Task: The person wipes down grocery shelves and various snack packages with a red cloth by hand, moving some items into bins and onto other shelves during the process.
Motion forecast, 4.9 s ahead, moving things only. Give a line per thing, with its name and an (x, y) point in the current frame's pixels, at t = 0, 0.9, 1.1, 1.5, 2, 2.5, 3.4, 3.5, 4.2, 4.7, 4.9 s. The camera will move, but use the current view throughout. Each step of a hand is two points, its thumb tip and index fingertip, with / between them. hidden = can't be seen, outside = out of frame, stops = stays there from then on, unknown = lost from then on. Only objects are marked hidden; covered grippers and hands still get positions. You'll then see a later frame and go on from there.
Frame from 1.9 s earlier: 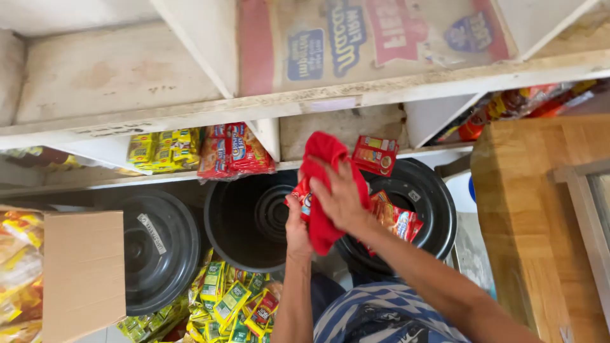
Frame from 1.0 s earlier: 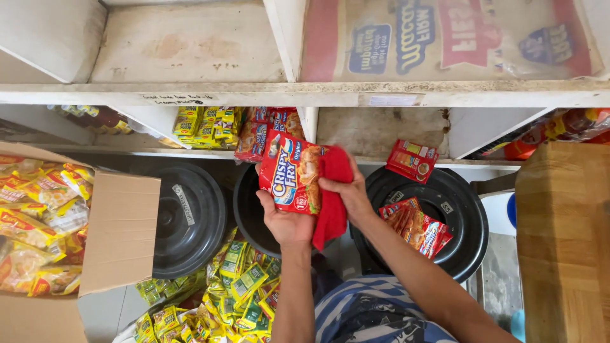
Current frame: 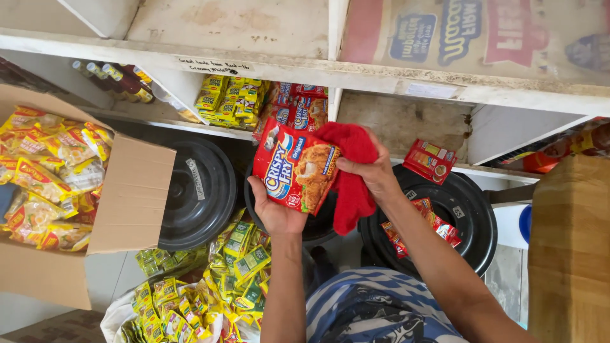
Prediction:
red cloth: (353, 171) (323, 207) (332, 191) (322, 219) (341, 204) (321, 245) (388, 86) (388, 89) (387, 83) (395, 77) (399, 75)
red Crispy Fry packet: (295, 167) (303, 190) (303, 192) (299, 192) (304, 199) (296, 206) (297, 157) (303, 143) (316, 111) (313, 105) (313, 105)
left hand: (249, 178)/(272, 156) (286, 194)/(302, 184) (270, 186)/(306, 173) (266, 196)/(291, 178) (277, 204)/(300, 191) (263, 213)/(288, 198) (298, 164)/(297, 159) (302, 151)/(298, 147) (324, 123)/(318, 131) (330, 148)/(330, 147) (353, 184)/(348, 172)
right hand: (330, 167)/(347, 126) (301, 216)/(296, 177) (325, 155)/(336, 146) (303, 225)/(305, 191) (326, 200)/(329, 166) (323, 253)/(299, 235) (364, 82)/(374, 48) (363, 82)/(373, 52) (360, 83)/(379, 52) (369, 79)/(385, 47) (381, 84)/(383, 51)

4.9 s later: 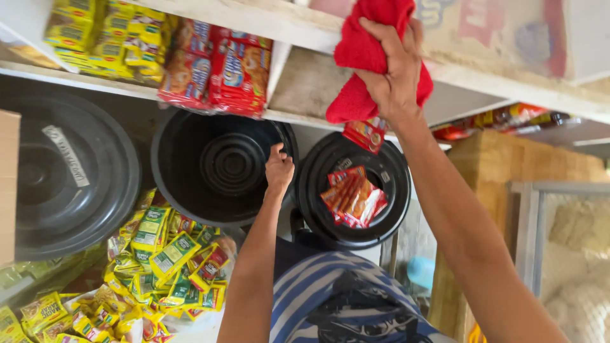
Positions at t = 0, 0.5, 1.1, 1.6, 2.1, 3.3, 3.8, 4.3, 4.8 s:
red cloth: (376, 59) (410, 201) (395, 158) (393, 147) (411, 142) (271, 230) (246, 264) (268, 205) (255, 183)
red Crispy Fry packet: (360, 202) (360, 202) (360, 202) (360, 202) (360, 202) (260, 186) (237, 190) (193, 197) (197, 188)
red Crispy Fry packet: (366, 131) (366, 131) (361, 127) (357, 121) (362, 104) stops
left hand: (287, 160)/(281, 147) (254, 242)/(249, 235) (252, 283)/(246, 280) (251, 270)/(246, 263) (309, 188)/(295, 176) (226, 215)/(249, 200) (182, 229)/(218, 203) (119, 262)/(135, 208) (135, 260)/(156, 206)
right hand: (351, 66)/(361, 24) (374, 180)/(389, 186) (362, 154)/(365, 146) (361, 148)/(360, 137) (367, 161)/(369, 153) (254, 246)/(237, 204) (233, 285)/(223, 244) (259, 203)/(277, 163) (242, 164)/(262, 127)

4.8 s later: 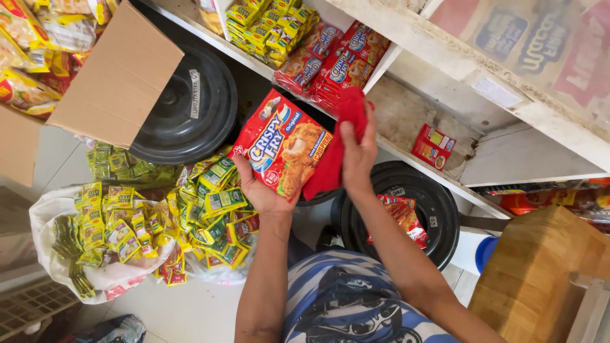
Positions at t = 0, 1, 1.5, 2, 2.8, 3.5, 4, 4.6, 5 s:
red cloth: (340, 143) (342, 178) (316, 198) (293, 185) (309, 171) (333, 185) (326, 201) (345, 186) (391, 139)
red Crispy Fry packet: (281, 146) (296, 144) (292, 154) (301, 152) (290, 160) (300, 152) (290, 163) (306, 157) (305, 149)
left hand: (234, 158)/(263, 129) (270, 141)/(275, 139) (241, 156)/(278, 139) (247, 154)/(286, 139) (238, 160)/(280, 144) (239, 153)/(274, 142) (266, 158)/(292, 154) (272, 158)/(294, 154) (283, 154)/(281, 147)
right hand: (340, 122)/(364, 103) (320, 158)/(328, 134) (308, 218)/(305, 187) (263, 222)/(256, 203) (292, 190)/(288, 158) (322, 158)/(331, 145) (305, 198)/(302, 180) (335, 144)/(341, 132) (383, 114)/(398, 112)

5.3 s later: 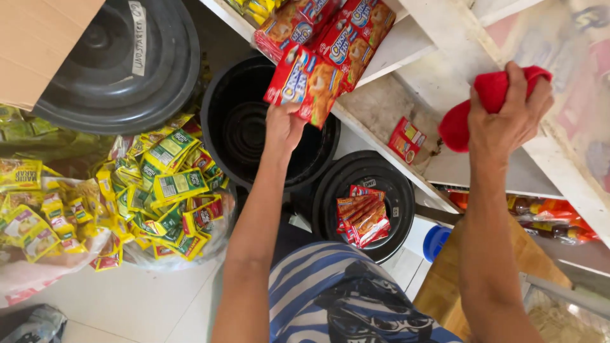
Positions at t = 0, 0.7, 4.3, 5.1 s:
red cloth: (486, 105) (467, 99) (380, 165) (409, 202)
red Crispy Fry packet: (305, 85) (337, 51) (372, 49) (372, 49)
red Crispy Fry packet: (407, 140) hidden (361, 127) (327, 195)
left hand: (299, 106)/(295, 89) (337, 55)/(323, 45) unknown
right hand: (473, 91)/(506, 63) (456, 84)/(501, 54) (370, 149)/(369, 138) (391, 177)/(379, 162)

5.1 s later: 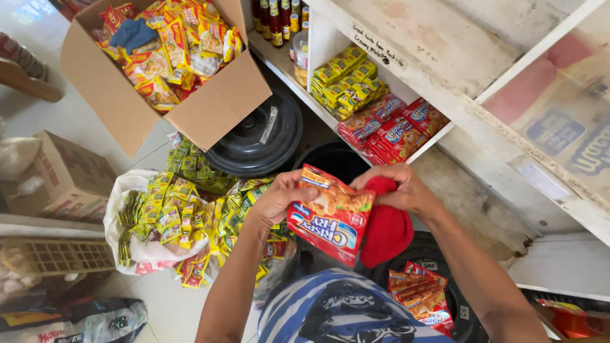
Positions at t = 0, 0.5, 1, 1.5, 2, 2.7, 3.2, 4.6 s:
red cloth: (385, 227) (335, 185) (324, 171) (297, 193) (317, 175) (323, 188) (300, 184) (317, 176)
red Crispy Fry packet: (330, 213) (301, 184) (293, 191) (287, 190) (280, 168) (295, 181) (297, 182) (278, 184)
left hand: (316, 198)/(320, 179) (279, 176)/(285, 156) (255, 194)/(267, 165) (255, 212)/(269, 183) (234, 174)/(245, 147) (247, 165)/(288, 155) (253, 170)/(274, 148) (247, 179)/(265, 156)
right hand: (371, 200)/(364, 187) (329, 173)/(346, 150) (330, 148)/(321, 148) (274, 194)/(279, 148) (322, 162)/(329, 139) (321, 216)/(297, 197) (287, 222)/(287, 181) (304, 172)/(310, 143)

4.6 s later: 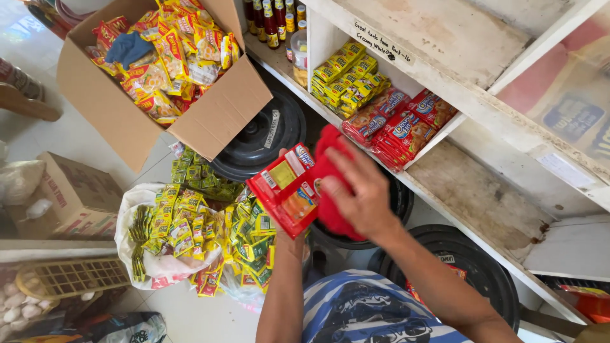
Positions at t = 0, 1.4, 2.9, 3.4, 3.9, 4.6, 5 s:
red cloth: (335, 186) (305, 197) (309, 163) (314, 169) (360, 183) (358, 202) (373, 213)
red Crispy Fry packet: (289, 190) (290, 183) (306, 179) (298, 180) (317, 176) (325, 177) (318, 173)
left hand: (258, 187)/(273, 161) (277, 176)/(277, 149) (280, 172)/(305, 163) (273, 179)/(294, 171) (282, 175)/(305, 167) (280, 188)/(307, 175) (318, 184)/(314, 174)
right hand: (321, 182)/(326, 151) (292, 174)/(289, 151) (295, 172)/(287, 147) (292, 184)/(298, 151) (342, 161)/(347, 157) (347, 180)/(358, 172) (366, 192)/(380, 187)

